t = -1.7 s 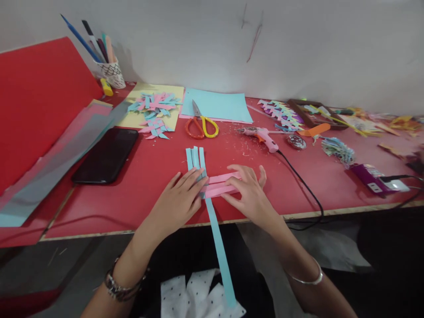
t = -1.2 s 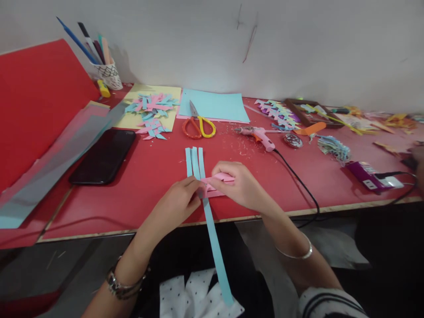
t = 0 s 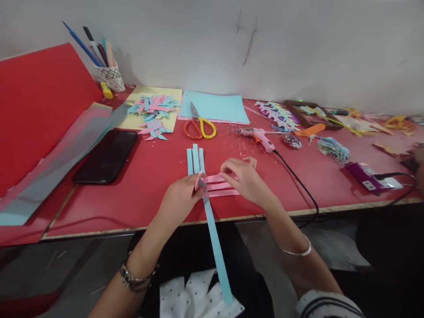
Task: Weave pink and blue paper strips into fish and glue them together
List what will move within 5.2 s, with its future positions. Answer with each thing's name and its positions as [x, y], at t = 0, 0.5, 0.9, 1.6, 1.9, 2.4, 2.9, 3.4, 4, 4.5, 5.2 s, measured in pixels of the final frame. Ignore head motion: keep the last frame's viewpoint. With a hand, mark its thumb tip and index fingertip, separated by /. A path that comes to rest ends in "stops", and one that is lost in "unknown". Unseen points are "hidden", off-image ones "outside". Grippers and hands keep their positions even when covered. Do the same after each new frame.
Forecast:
left hand: [201, 186]/[204, 176] [203, 185]/[205, 180] [203, 186]/[201, 175] [200, 180]/[205, 178] [199, 179]/[205, 178] [196, 176]/[202, 179] [196, 176]/[201, 181] [196, 176]/[203, 181] [196, 176]/[202, 182] [204, 196]/[204, 188] [196, 206]/[195, 179]
right hand: [221, 173]/[223, 179] [222, 179]/[216, 180] [213, 172]/[204, 170] [206, 217]/[198, 200] [209, 200]/[201, 202] [209, 197]/[204, 203] [208, 192]/[209, 193] [206, 200]/[204, 195] [206, 195]/[204, 193] [255, 179]/[249, 178] [217, 198]/[212, 190]

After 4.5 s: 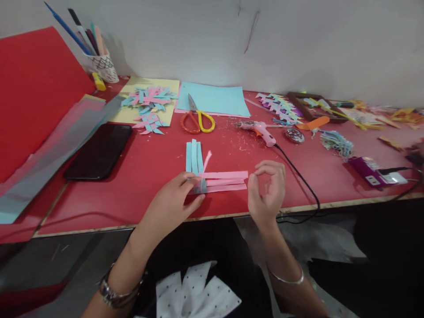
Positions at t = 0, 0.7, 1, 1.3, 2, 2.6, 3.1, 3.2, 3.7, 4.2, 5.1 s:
woven pink and blue paper strips: [200, 183] [199, 183] [199, 181] [198, 179] [201, 179] [200, 175] [207, 177] stops
left hand: [202, 192]/[202, 184] [193, 203]/[193, 175] [193, 189]/[193, 172] [190, 189]/[194, 173] [193, 187]/[187, 184] [190, 184]/[190, 180] [197, 197]/[207, 186] [202, 202]/[208, 190] [203, 202]/[209, 191] [201, 185]/[198, 170] [194, 190]/[190, 183]
right hand: [255, 175]/[249, 174] [215, 195]/[210, 186] [200, 194]/[196, 177] [199, 190]/[194, 177] [207, 191]/[208, 172] [197, 188]/[195, 172] [210, 189]/[206, 180] [213, 191]/[206, 182] [212, 187]/[211, 183] [210, 190]/[209, 172] [217, 188]/[215, 172]

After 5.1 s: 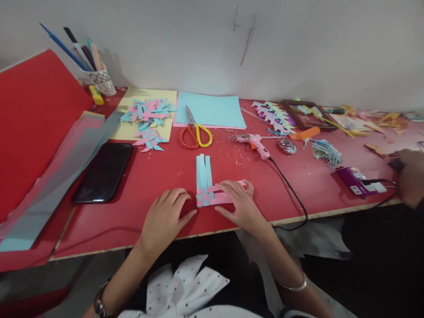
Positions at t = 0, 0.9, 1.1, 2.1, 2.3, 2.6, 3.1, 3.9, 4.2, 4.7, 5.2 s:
woven pink and blue paper strips: [206, 194] [208, 193] [211, 194] [198, 200] [195, 202] stops
left hand: [194, 207]/[190, 199] [190, 207]/[197, 196] [192, 208]/[200, 197] [188, 214]/[190, 197] [182, 214]/[189, 193] [186, 211]/[191, 193] [189, 222]/[192, 197] [190, 227]/[192, 198] [190, 228]/[186, 194] stops
right hand: [215, 204]/[213, 188] [213, 205]/[211, 191] [214, 204]/[211, 191] [210, 204]/[213, 186] [198, 214]/[202, 194] [194, 216]/[197, 196] [195, 213]/[195, 197] [196, 214]/[194, 201] [188, 213]/[189, 195] [187, 207]/[187, 192] [188, 209]/[190, 190]

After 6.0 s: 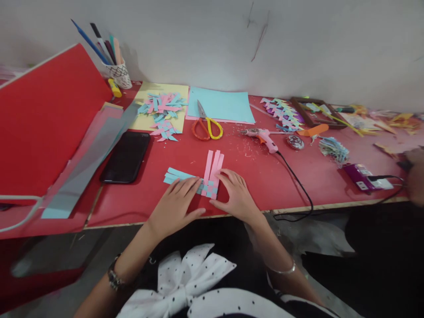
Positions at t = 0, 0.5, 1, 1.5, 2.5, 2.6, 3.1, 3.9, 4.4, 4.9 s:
left hand: [205, 206]/[202, 182] [203, 191]/[204, 176] [203, 191]/[206, 177] [204, 192]/[205, 175] [210, 212]/[212, 192] [209, 215]/[211, 194] [202, 219]/[210, 196] [199, 221]/[204, 188] [197, 219]/[204, 190] [198, 201]/[201, 183]
right hand: [211, 199]/[213, 177] [211, 199]/[212, 180] [210, 198]/[210, 180] [208, 193]/[207, 175] [214, 168]/[212, 152] [214, 169]/[211, 152] [211, 192]/[202, 167] [209, 195]/[202, 180] [210, 192]/[208, 185] [205, 195]/[198, 180]

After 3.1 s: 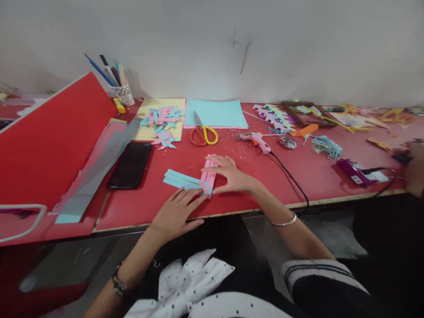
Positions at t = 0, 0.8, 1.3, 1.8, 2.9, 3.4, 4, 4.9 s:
left hand: [202, 219]/[208, 196] [198, 221]/[202, 190] [197, 219]/[202, 191] [196, 202]/[199, 185] [196, 184]/[197, 181] [203, 187]/[203, 179] [198, 188]/[203, 180] [192, 185]/[193, 188]
right hand: [209, 193]/[200, 170] [207, 196]/[200, 182] [207, 192]/[206, 187] [203, 196]/[197, 183] [207, 190]/[200, 182] [206, 181]/[205, 184] [207, 181]/[207, 185] [205, 188]/[196, 191]

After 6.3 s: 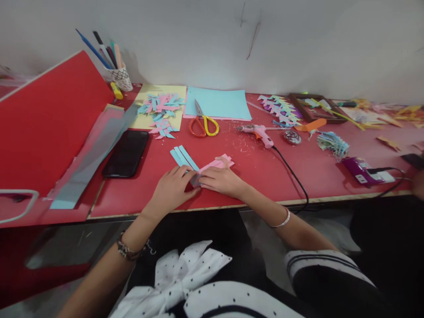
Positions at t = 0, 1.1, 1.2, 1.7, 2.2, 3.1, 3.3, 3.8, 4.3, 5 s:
pink hot glue gun: [260, 132] [260, 132] [260, 132] [260, 132] [260, 132] [260, 132] [260, 132] [260, 132] [260, 132] [269, 135]
left hand: [196, 186]/[196, 176] [191, 201]/[197, 185] [191, 204]/[196, 186] [202, 187]/[197, 183] [205, 181]/[198, 180] [194, 186]/[195, 185] [194, 186]/[195, 186] [204, 183]/[198, 181] [199, 171]/[193, 181] [206, 178]/[199, 175]
right hand: [201, 182]/[199, 184] [213, 176]/[207, 171] [220, 172]/[215, 165] [221, 169]/[225, 172] [216, 174]/[212, 173] [202, 181]/[193, 171] [202, 181]/[195, 170] [211, 177]/[212, 175] [248, 144]/[246, 144] [272, 148]/[271, 145]

